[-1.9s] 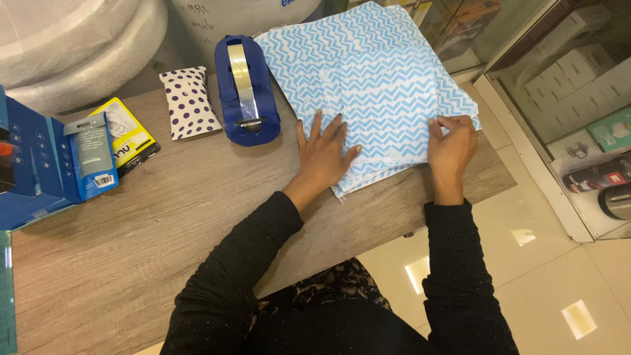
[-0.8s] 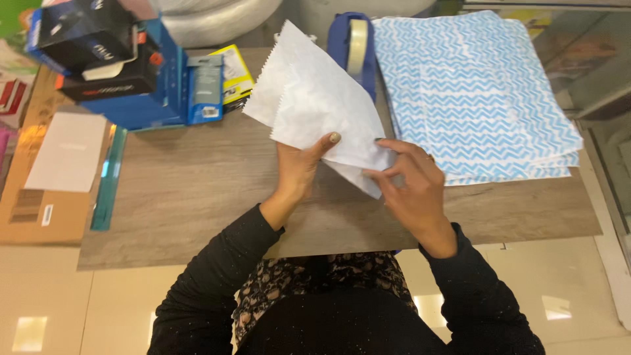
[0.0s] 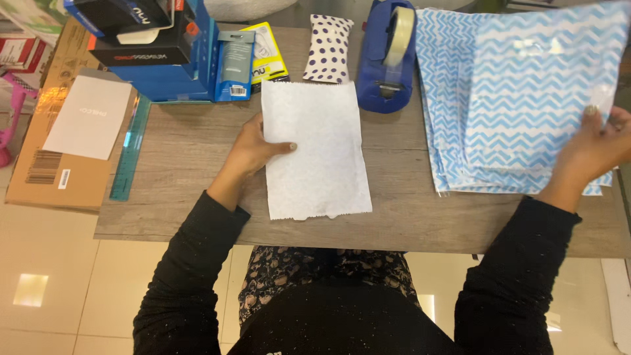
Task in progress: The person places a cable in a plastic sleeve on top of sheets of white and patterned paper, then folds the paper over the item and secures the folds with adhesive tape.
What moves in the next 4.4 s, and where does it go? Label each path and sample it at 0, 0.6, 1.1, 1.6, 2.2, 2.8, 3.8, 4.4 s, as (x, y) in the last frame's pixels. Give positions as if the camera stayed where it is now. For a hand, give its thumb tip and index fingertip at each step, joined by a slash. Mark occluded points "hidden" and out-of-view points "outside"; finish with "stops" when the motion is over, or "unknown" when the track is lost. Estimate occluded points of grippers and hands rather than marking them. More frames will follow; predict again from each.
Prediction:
white-backed paper sheet with a ragged end: (315, 150) (330, 180) (334, 170) stops
blue chevron wrapping sheet: (540, 89) (501, 117) (501, 117) (501, 117) (501, 117) (501, 117) outside (619, 108)
white-backed paper sheet with a torn corner: hidden hidden hidden hidden hidden hidden (502, 130) (495, 53)
left hand: (296, 148)/(282, 118) (322, 168)/(312, 128) (320, 178)/(307, 127) (308, 152)/(295, 110) (320, 174)/(318, 131) (318, 172)/(312, 119) (457, 168)/(472, 161) (441, 101)/(474, 78)
right hand: (599, 107)/(608, 110) (438, 127)/(454, 107) (335, 192)/(332, 147) (341, 185)/(340, 149) (343, 186)/(342, 150) (512, 124)/(579, 118) (602, 137)/(597, 133) (596, 142)/(599, 143)

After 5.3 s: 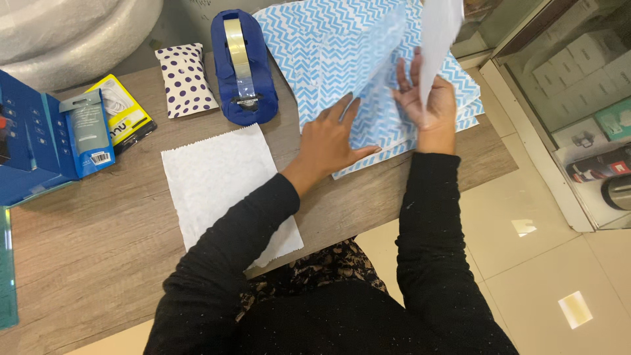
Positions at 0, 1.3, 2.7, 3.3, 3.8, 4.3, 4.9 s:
blue chevron wrapping sheet: (439, 39) (360, 48) (245, 208) (253, 199) stops
white-backed paper sheet with a torn corner: (380, 79) (364, 122) (352, 75) stops
white-backed chevron paper sheet: hidden (301, 89) (297, 70) stops
yellow plastic sleeve with cable: (120, 112) (120, 112) (120, 112) (120, 112) (120, 112) (132, 109) (84, 110)
blue and gray plastic packet: (90, 133) (90, 133) (90, 133) (90, 133) (85, 132) (75, 144) outside
left hand: (380, 149)/(358, 98) (308, 79)/(298, 98) (198, 201)/(148, 166) (116, 151)/(95, 128) (143, 135)/(148, 135) (177, 134)/(140, 117) (58, 118)/(67, 133)
right hand: (419, 67)/(414, 49) (396, 65)/(386, 74) (244, 213)/(232, 179) (254, 194)/(236, 160) (263, 189)/(264, 129) stops

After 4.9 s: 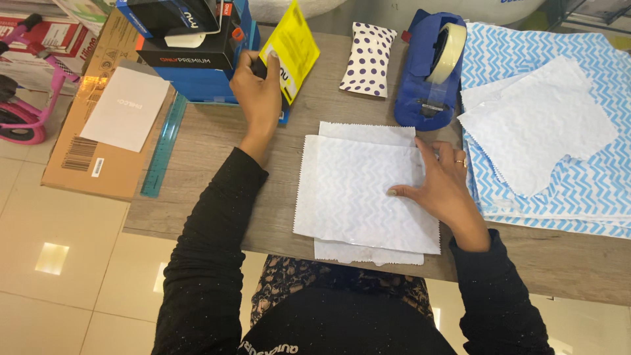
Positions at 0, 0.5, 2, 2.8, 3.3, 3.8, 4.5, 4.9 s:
blue chevron wrapping sheet: (365, 193) (365, 193) (365, 193) (372, 192) (341, 179) (325, 169) (349, 183) (347, 183)
yellow plastic sleeve with cable: (290, 53) (359, 185) (364, 191) (364, 192) (331, 174) (321, 177) (342, 199) (339, 204)
left hand: (270, 52)/(268, 67) (369, 212)/(369, 213) (355, 220)/(363, 180) (363, 188)/(358, 139) (334, 175)/(328, 150) (308, 172)/(303, 157) (323, 167)/(328, 156) (311, 178)/(323, 179)
right hand: (389, 191)/(415, 138) (402, 190)/(430, 136) (417, 174)/(444, 133) (424, 163)/(429, 135) (412, 163)/(428, 139) (375, 176)/(381, 149) (383, 180)/(382, 165) (400, 200)/(384, 179)

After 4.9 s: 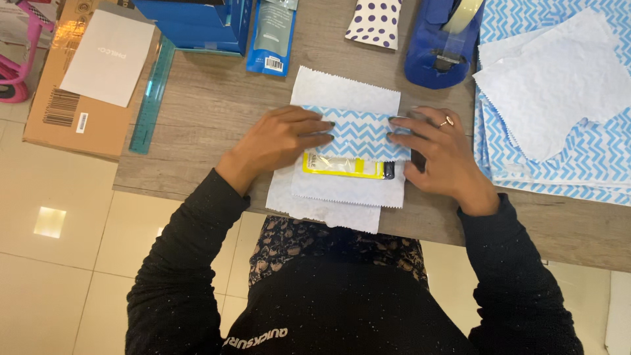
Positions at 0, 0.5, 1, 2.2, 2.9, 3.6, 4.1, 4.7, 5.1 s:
white-backed paper sheet with a ragged end: (337, 197) (337, 197) (337, 197) (337, 197) (337, 197) (348, 157) (349, 154) (322, 154) (322, 154)
blue chevron wrapping sheet: (352, 146) (354, 144) (352, 144) (359, 141) (359, 143) (360, 135) (350, 131) (364, 123) (364, 123)
yellow plastic sleeve with cable: (345, 166) (356, 165) hidden (384, 157) hidden hidden hidden hidden hidden
left hand: (315, 138)/(328, 139) (330, 165)/(338, 160) (331, 169)/(328, 166) (334, 175)/(328, 164) (334, 166)/(330, 159) (342, 167)/(349, 161) (372, 169)/(363, 150) (316, 193)/(312, 140) (330, 127)/(304, 89)
right hand: (407, 164)/(392, 141) (380, 198)/(378, 194) (383, 150)/(379, 147) (416, 167)/(413, 156) (411, 151)/(411, 157) (413, 133)/(427, 127) (373, 127)/(384, 132) (382, 122)/(388, 110) (388, 121)/(393, 108)

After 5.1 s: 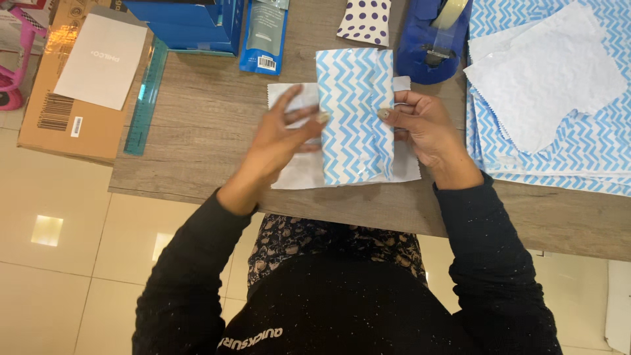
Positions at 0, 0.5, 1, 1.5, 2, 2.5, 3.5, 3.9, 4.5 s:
blue chevron wrapping sheet: (356, 117) (359, 113) (360, 117) (353, 131) (352, 133) (349, 106) (352, 128) (359, 132) (356, 134)
left hand: (323, 121)/(296, 85) (356, 129)/(347, 103) (362, 120)/(352, 112) (351, 100)/(341, 100) (343, 98)/(340, 79) (346, 109)/(341, 98) (352, 133)/(345, 105) (360, 138)/(352, 104) (359, 142)/(361, 105)
right hand: (381, 115)/(385, 103) (373, 114)/(382, 97) (361, 122)/(373, 102) (352, 135)/(361, 116) (356, 135)/(364, 117) (366, 115)/(381, 75) (364, 135)/(368, 111) (382, 133)/(369, 115) (371, 139)/(367, 108)

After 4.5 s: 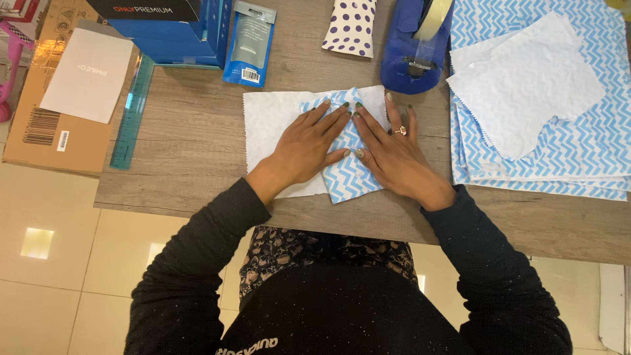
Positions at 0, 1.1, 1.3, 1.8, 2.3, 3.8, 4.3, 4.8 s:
left hand: (348, 152)/(349, 116) (361, 160)/(362, 107) (355, 160)/(361, 106) (339, 111)/(332, 53) (353, 153)/(362, 135) stops
right hand: (359, 150)/(355, 119) (394, 242)/(391, 209) (370, 192)/(365, 149) (351, 209)/(347, 161) (382, 153)/(377, 134) (422, 82)/(413, 93) (425, 77)/(414, 92) (423, 72)/(411, 88)

